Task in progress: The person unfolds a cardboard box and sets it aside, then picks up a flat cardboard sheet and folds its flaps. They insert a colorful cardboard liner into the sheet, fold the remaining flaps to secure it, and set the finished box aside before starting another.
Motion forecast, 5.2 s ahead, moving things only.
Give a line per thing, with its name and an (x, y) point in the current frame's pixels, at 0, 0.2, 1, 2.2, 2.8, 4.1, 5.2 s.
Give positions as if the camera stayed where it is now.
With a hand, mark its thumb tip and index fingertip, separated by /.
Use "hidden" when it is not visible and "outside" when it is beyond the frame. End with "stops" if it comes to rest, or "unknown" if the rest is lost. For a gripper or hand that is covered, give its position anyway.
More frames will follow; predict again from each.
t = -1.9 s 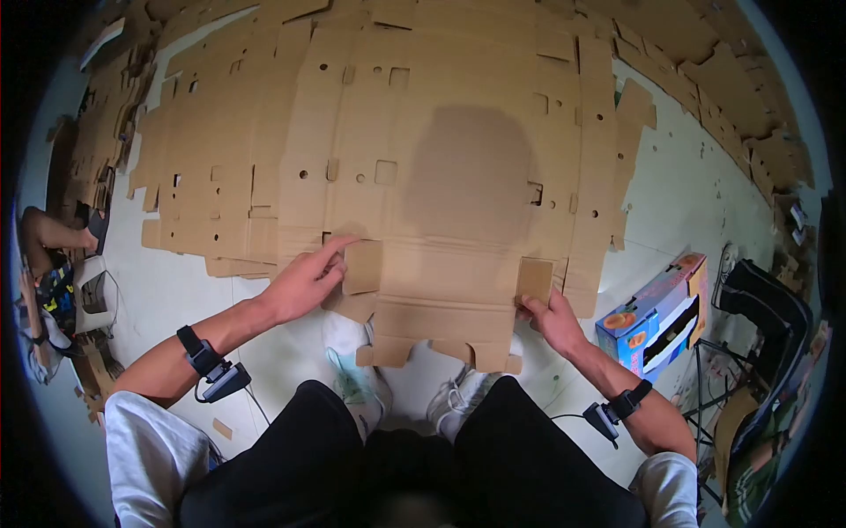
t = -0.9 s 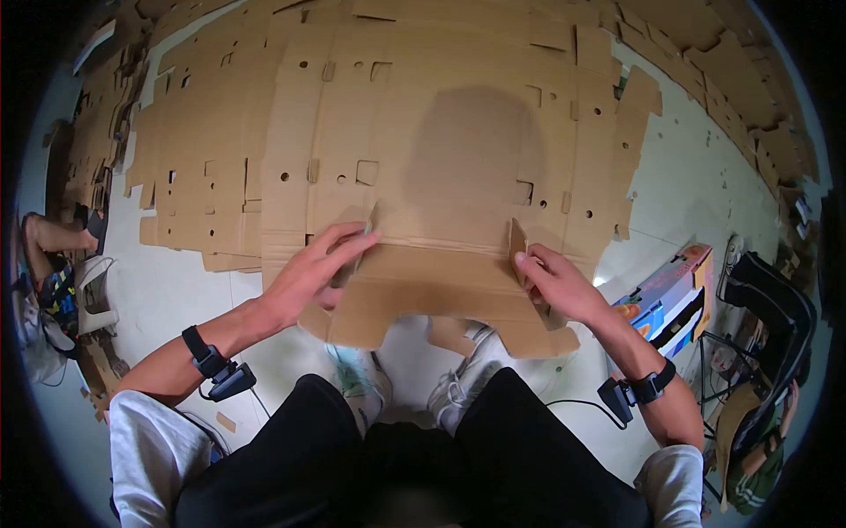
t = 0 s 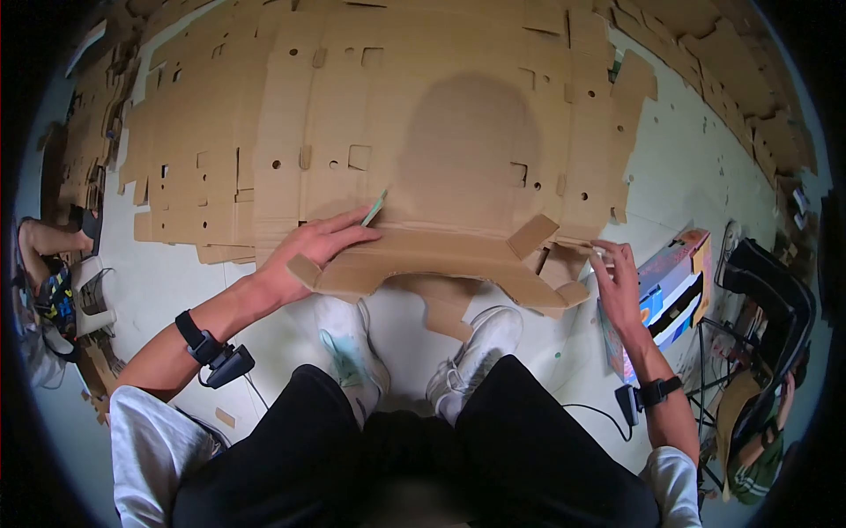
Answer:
colorful printed cardboard fruit box: (440, 136) (443, 134) (436, 137) (420, 150) (455, 148) (466, 139) (472, 145)
left hand: (359, 271)/(377, 235) (360, 267)/(374, 236) (356, 253)/(370, 205) (333, 244)/(365, 203) (376, 262)/(399, 231) (379, 167)/(373, 143) (390, 191)/(377, 173)
right hand: (595, 259)/(597, 244) (592, 225)/(597, 212) (492, 244)/(472, 219) (511, 231)/(500, 170) (518, 222)/(506, 171) (542, 188)/(542, 172) (457, 227)/(479, 223)

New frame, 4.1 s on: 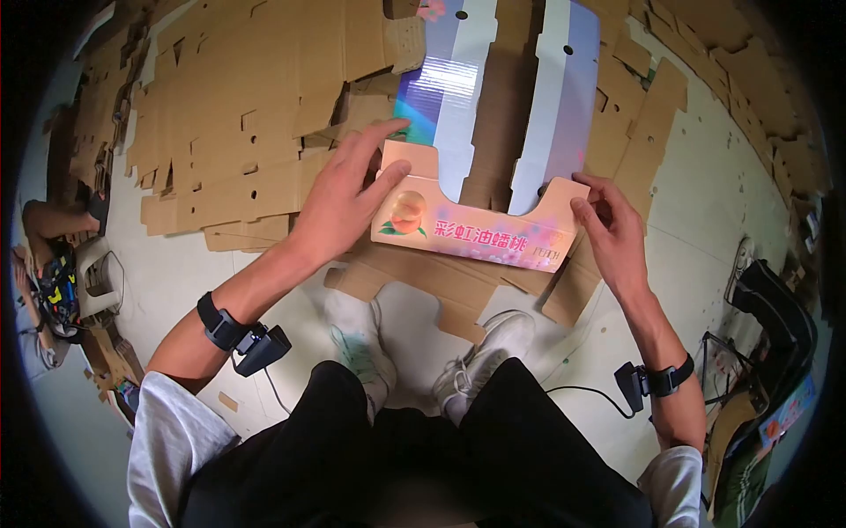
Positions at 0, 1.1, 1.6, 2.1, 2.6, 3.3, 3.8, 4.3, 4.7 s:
colorful printed cardboard fruit box: (500, 143) (505, 150) (520, 183) (518, 180) (514, 178) (496, 224) (543, 228) (466, 229) (473, 229)
left hand: (402, 167)/(397, 139) (412, 194)/(399, 172) (420, 242)/(409, 231) (425, 231)/(423, 190) (451, 232)/(410, 150) (410, 299)/(384, 203) (463, 297)/(447, 178) (396, 144)/(359, 113) (341, 57)/(364, 63)
right hand: (575, 202)/(575, 183) (483, 237)/(505, 234) (481, 282)/(502, 287) (475, 260)/(491, 247) (473, 244)/(490, 247) (525, 206)/(521, 184) (625, 155)/(650, 131) (528, 134)/(563, 96) (540, 118)/(561, 135)

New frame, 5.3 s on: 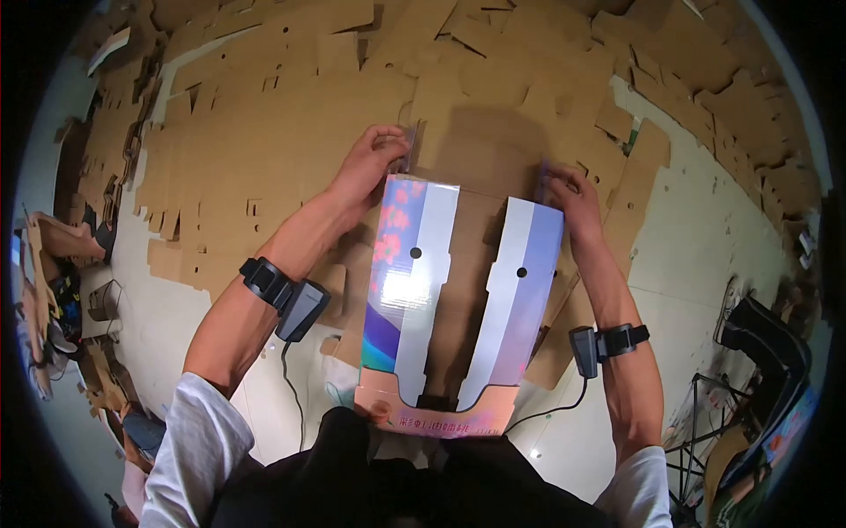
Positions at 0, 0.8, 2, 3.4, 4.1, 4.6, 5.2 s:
colorful printed cardboard fruit box: (460, 297) (453, 325) (451, 331) (446, 325) (452, 318) (619, 299) (655, 354)
colorful printed cardboard fruit box: (280, 169) (280, 169) (280, 169) (280, 169) (280, 169) (272, 192) (307, 182)
left hand: (408, 146)/(399, 131) (364, 157)/(383, 155) (380, 198)/(393, 195) (432, 336)/(422, 322) (413, 388)/(417, 385) (330, 303)/(347, 254) (359, 320)/(347, 270)
right hand: (550, 178)/(547, 177) (593, 198)/(573, 198) (552, 220)/(541, 206) (458, 311)/(475, 304) (450, 335)/(472, 323) (654, 281)/(659, 287) (679, 320)/(694, 321)

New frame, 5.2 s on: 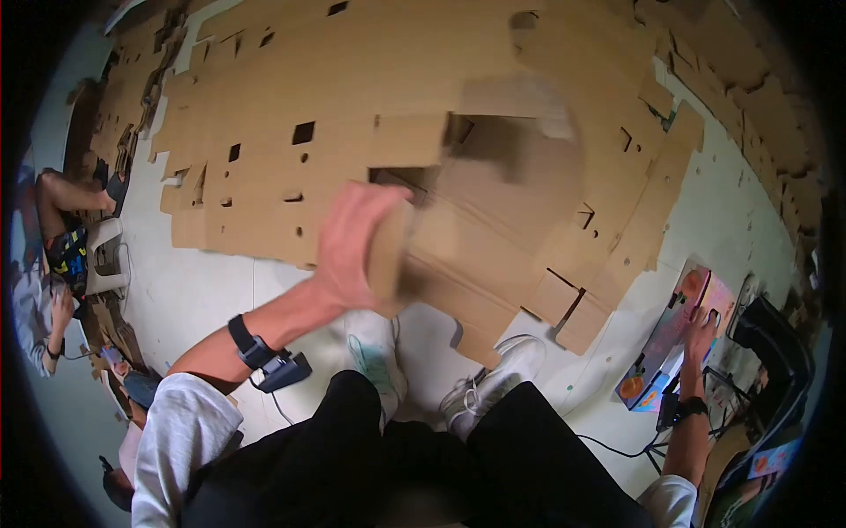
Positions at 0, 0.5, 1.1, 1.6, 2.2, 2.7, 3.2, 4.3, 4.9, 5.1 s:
colorful printed cardboard fruit box: (370, 92) (605, 167) (525, 167) (525, 169) (530, 183) (515, 209) (590, 182) (495, 164) (494, 164) (509, 175)
left hand: (414, 251)/(402, 195) (412, 273)/(448, 268) (331, 274)/(361, 253) (379, 277)/(410, 245) (409, 275)/(450, 226) (402, 286)/(447, 253) (482, 304)/(545, 268) (396, 270)/(417, 229) (394, 270)/(420, 233) (397, 281)/(433, 247)
right hand: (701, 306)/(713, 310) (700, 281)/(684, 278) (580, 276)/(573, 274) (575, 295)/(573, 284) (564, 267)/(561, 297) (621, 308)/(617, 319) (699, 278)/(700, 268) (606, 311)/(609, 272) (614, 279)/(614, 270) (577, 286)/(577, 274)

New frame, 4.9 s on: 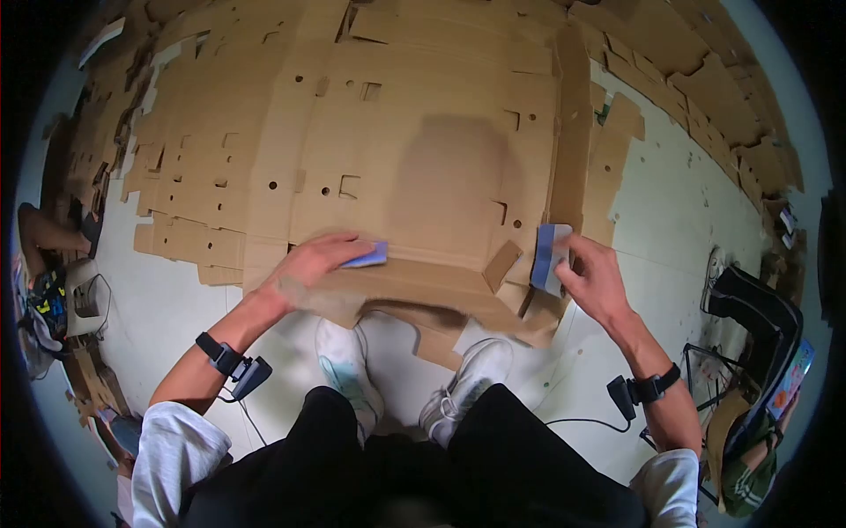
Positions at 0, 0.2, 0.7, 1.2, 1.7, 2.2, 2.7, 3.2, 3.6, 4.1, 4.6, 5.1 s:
colorful printed cardboard fruit box: (426, 172) (435, 179) (432, 170) (424, 172) (458, 176) (461, 172) (466, 163) (465, 165) (465, 172) (466, 220) (467, 219) (454, 237)
left hand: (356, 283)/(376, 247) (359, 293)/(388, 259) (307, 265)/(301, 237) (302, 258)/(287, 194) (374, 284)/(408, 275) (394, 268)/(392, 238) (385, 219)/(357, 193) (379, 198)/(371, 197) (383, 199)/(376, 203) (395, 247)/(393, 237) (437, 309)/(433, 295) (417, 268)/(423, 260)
right hand: (562, 265)/(562, 258) (522, 272)/(522, 263) (504, 243)/(517, 199) (498, 240)/(512, 218) (493, 257)/(510, 223) (509, 259)/(511, 234) (559, 232)/(555, 220) (530, 233)/(536, 216) (522, 236)/(540, 194) (528, 218)/(558, 184) (503, 140)/(534, 108) (492, 153)/(520, 116)

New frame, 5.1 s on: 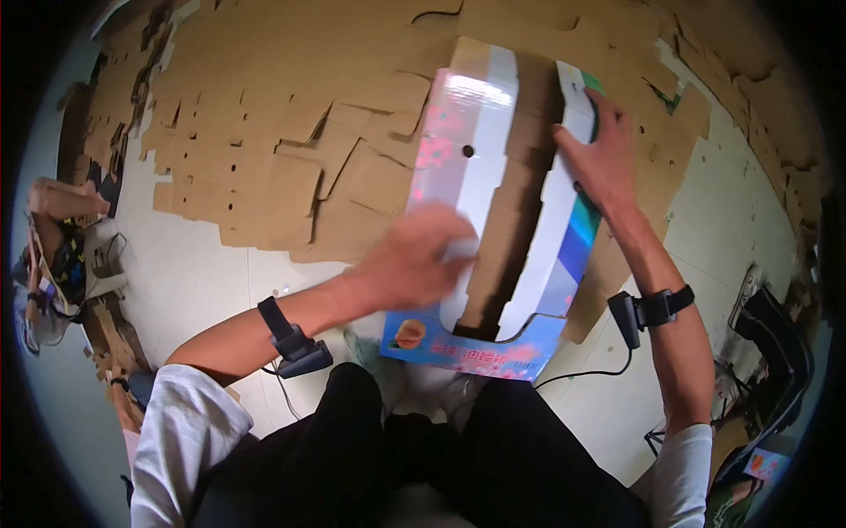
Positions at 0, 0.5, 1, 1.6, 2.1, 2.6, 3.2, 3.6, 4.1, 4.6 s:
colorful printed cardboard fruit box: (505, 224) (505, 246) (507, 281) (500, 264) (505, 252) (512, 239) (521, 254) (515, 256) stops
left hand: (460, 257)/(468, 249) (396, 250)/(408, 206) (528, 158)/(507, 144) (398, 86)/(413, 93) (418, 65)/(436, 73) (446, 66)/(449, 65) (471, 125)/(487, 107) (452, 116)/(469, 105) (467, 125)/(478, 107) (497, 244)/(495, 237)
right hand: (558, 131)/(591, 92) (572, 151)/(595, 146) (593, 166)/(601, 183) (624, 130)/(607, 131) (628, 104)/(618, 116) (642, 110)/(620, 116) (632, 154)/(608, 149) (622, 156)/(604, 146) (617, 161)/(608, 153) (518, 247)/(530, 237)

